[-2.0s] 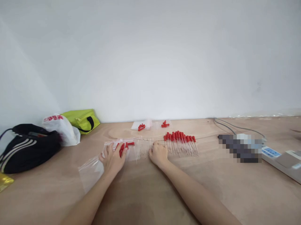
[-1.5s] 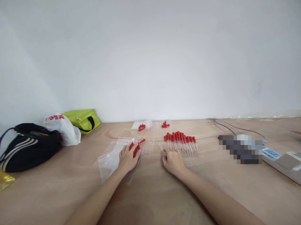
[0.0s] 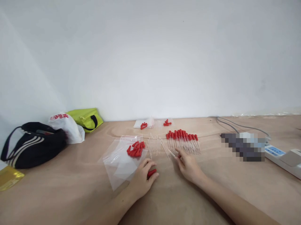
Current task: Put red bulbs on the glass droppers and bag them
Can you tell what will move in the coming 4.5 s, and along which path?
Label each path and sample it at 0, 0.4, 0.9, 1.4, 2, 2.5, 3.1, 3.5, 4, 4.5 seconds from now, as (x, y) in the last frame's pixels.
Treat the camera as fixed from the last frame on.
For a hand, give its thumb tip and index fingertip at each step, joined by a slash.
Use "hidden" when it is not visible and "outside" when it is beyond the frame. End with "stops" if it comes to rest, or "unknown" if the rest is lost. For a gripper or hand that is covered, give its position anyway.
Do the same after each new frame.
red rubber bulb: (151, 173) (153, 168) (157, 166) (158, 172) (157, 175) (157, 171) hidden hidden hidden hidden
glass dropper tube: (173, 155) (166, 170) (167, 166) (167, 171) (166, 175) (166, 172) hidden hidden hidden hidden
red rubber bulb: hidden hidden hidden hidden hidden hidden hidden hidden (134, 154) (158, 171)
glass dropper tube: hidden hidden hidden hidden hidden hidden hidden (164, 146) (164, 149) (175, 160)
left hand: (156, 173)/(157, 168) (155, 168)/(156, 171) (156, 166)/(161, 168) (160, 171)/(162, 176) (161, 176)/(162, 179) (159, 171)/(162, 168) (158, 173)/(161, 174) (159, 174)/(161, 175) (137, 153)/(136, 154) (154, 173)/(157, 172)
right hand: (178, 159)/(174, 150) (173, 173)/(173, 169) (172, 165)/(173, 169) (170, 169)/(172, 172) (171, 172)/(171, 179) (170, 173)/(170, 176) (177, 139)/(178, 140) (163, 148)/(168, 151) (166, 151)/(168, 154) (180, 163)/(176, 162)

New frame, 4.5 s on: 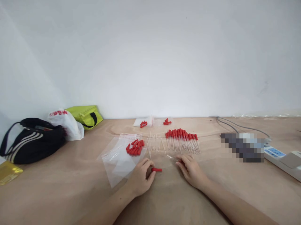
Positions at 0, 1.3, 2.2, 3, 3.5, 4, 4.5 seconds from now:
red rubber bulb: (157, 169) (158, 171) (158, 171) (169, 133) hidden hidden hidden
glass dropper tube: (174, 159) (165, 170) (163, 171) hidden hidden hidden hidden
red rubber bulb: hidden hidden hidden hidden hidden (137, 153) (155, 167)
glass dropper tube: hidden hidden hidden hidden hidden (162, 144) (172, 156)
left hand: (153, 172)/(156, 171) (159, 171)/(162, 176) (159, 171)/(162, 174) (156, 171)/(159, 172) (145, 156)/(145, 158) (140, 152)/(140, 151) (157, 169)/(159, 167)
right hand: (179, 163)/(175, 162) (172, 168)/(165, 169) (167, 172)/(166, 177) (168, 139)/(169, 139) (164, 145)/(165, 145) (165, 145)/(165, 146) (177, 158)/(174, 159)

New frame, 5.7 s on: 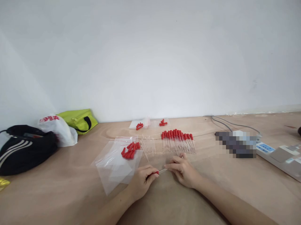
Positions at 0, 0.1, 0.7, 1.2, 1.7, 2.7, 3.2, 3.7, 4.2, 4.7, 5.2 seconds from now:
red rubber bulb: (156, 173) (156, 173) (156, 176) (179, 139) (186, 135) hidden hidden hidden hidden hidden hidden
glass dropper tube: (163, 171) (163, 171) (163, 175) (183, 145) (188, 143) hidden hidden hidden hidden hidden hidden
red rubber bulb: hidden hidden hidden hidden hidden hidden hidden (135, 147) (153, 169) (152, 167) (156, 171)
glass dropper tube: hidden hidden hidden hidden hidden (159, 147) (174, 153) (174, 152) (167, 160) (163, 166) (162, 169)
left hand: (158, 173)/(161, 177) (158, 174)/(160, 178) (159, 177)/(159, 181) (154, 173)/(155, 173) (153, 172)/(156, 173) (151, 161)/(150, 153) (149, 153)/(151, 150) (137, 146)/(135, 148) (155, 168)/(157, 169) (155, 168)/(157, 169) (158, 171)/(160, 174)
right hand: (172, 168)/(163, 169) (172, 168)/(164, 170) (168, 173)/(165, 178) (182, 144)/(180, 147) (185, 139)/(185, 140) (161, 151)/(161, 146) (179, 159)/(176, 151) (178, 158)/(175, 159) (173, 162)/(170, 165) (170, 165)/(166, 168) (169, 167)/(163, 168)

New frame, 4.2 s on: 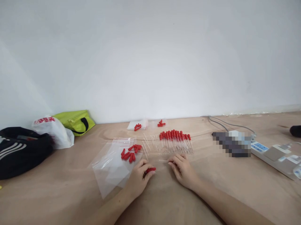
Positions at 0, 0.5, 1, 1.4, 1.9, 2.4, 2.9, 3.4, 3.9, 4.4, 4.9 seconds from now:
red rubber bulb: (151, 170) (151, 169) (154, 172) (153, 174) (153, 170) (187, 133) (187, 136) hidden hidden hidden hidden
glass dropper tube: (165, 161) (161, 167) (161, 170) (161, 173) (160, 171) (191, 142) hidden hidden hidden hidden hidden
red rubber bulb: hidden hidden hidden hidden hidden hidden hidden hidden (132, 155) (148, 158) (151, 165)
glass dropper tube: hidden hidden hidden hidden hidden hidden hidden (156, 146) (166, 150) (163, 159) (161, 163)
left hand: (153, 169)/(155, 170) (153, 169)/(155, 170) (156, 172)/(158, 175) (157, 175)/(157, 178) (155, 171)/(157, 172) (153, 173)/(156, 168) (153, 173)/(156, 172) (143, 160)/(144, 163) (136, 151)/(135, 151) (146, 160)/(148, 160) (151, 167)/(152, 169)
right hand: (171, 163)/(168, 165) (168, 166)/(164, 169) (167, 168)/(162, 169) (166, 171)/(165, 176) (164, 172)/(165, 176) (190, 141)/(189, 143) (182, 144)/(181, 145) (158, 147)/(161, 150) (166, 150)/(167, 153) (171, 160)/(165, 160) (169, 163)/(164, 163)

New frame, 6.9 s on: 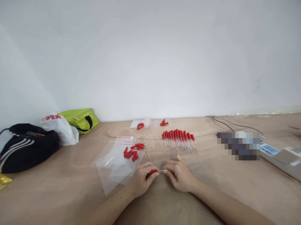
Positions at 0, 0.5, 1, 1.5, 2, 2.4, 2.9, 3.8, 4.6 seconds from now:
red rubber bulb: (153, 172) (163, 146) (173, 132) stops
glass dropper tube: (162, 171) (169, 153) (175, 139) hidden hidden hidden hidden hidden hidden
red rubber bulb: hidden hidden hidden (135, 155) (138, 152) (157, 165) (155, 166) (158, 172) (157, 173)
glass dropper tube: hidden hidden hidden (156, 143) (173, 153) (167, 162) (165, 165) (165, 171) (164, 173)
left hand: (158, 173)/(159, 177) (146, 159)/(147, 153) (143, 159)/(144, 154) (137, 155)/(135, 155) (141, 152)/(141, 154) (156, 168)/(162, 165) (157, 168)/(158, 170) (159, 173)/(162, 177) (160, 173)/(161, 177)
right hand: (166, 170)/(166, 176) (171, 155)/(171, 162) (174, 137)/(175, 138) (159, 145)/(160, 147) (175, 156)/(176, 160) (174, 165)/(167, 163) (172, 168)/(167, 168) (172, 167)/(164, 168) (168, 171)/(167, 177)

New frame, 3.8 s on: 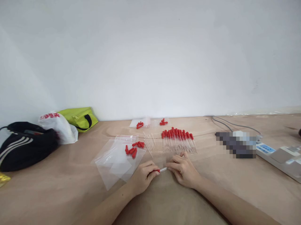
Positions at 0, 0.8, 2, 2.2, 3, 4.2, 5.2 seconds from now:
red rubber bulb: hidden hidden (141, 152) (142, 153) (154, 162) (156, 166) (156, 168)
glass dropper tube: hidden hidden (148, 147) (149, 149) (170, 159) (163, 165) (162, 167)
left hand: (158, 171)/(161, 175) (159, 171)/(160, 175) (141, 154)/(143, 151) (141, 154)/(145, 151) (154, 163)/(158, 162) (156, 166)/(159, 168) (156, 167)/(159, 171)
right hand: (171, 166)/(163, 167) (166, 169)/(165, 175) (147, 152)/(150, 150) (152, 154)/(153, 151) (172, 159)/(171, 163) (168, 165)/(162, 166) (167, 166)/(163, 169)

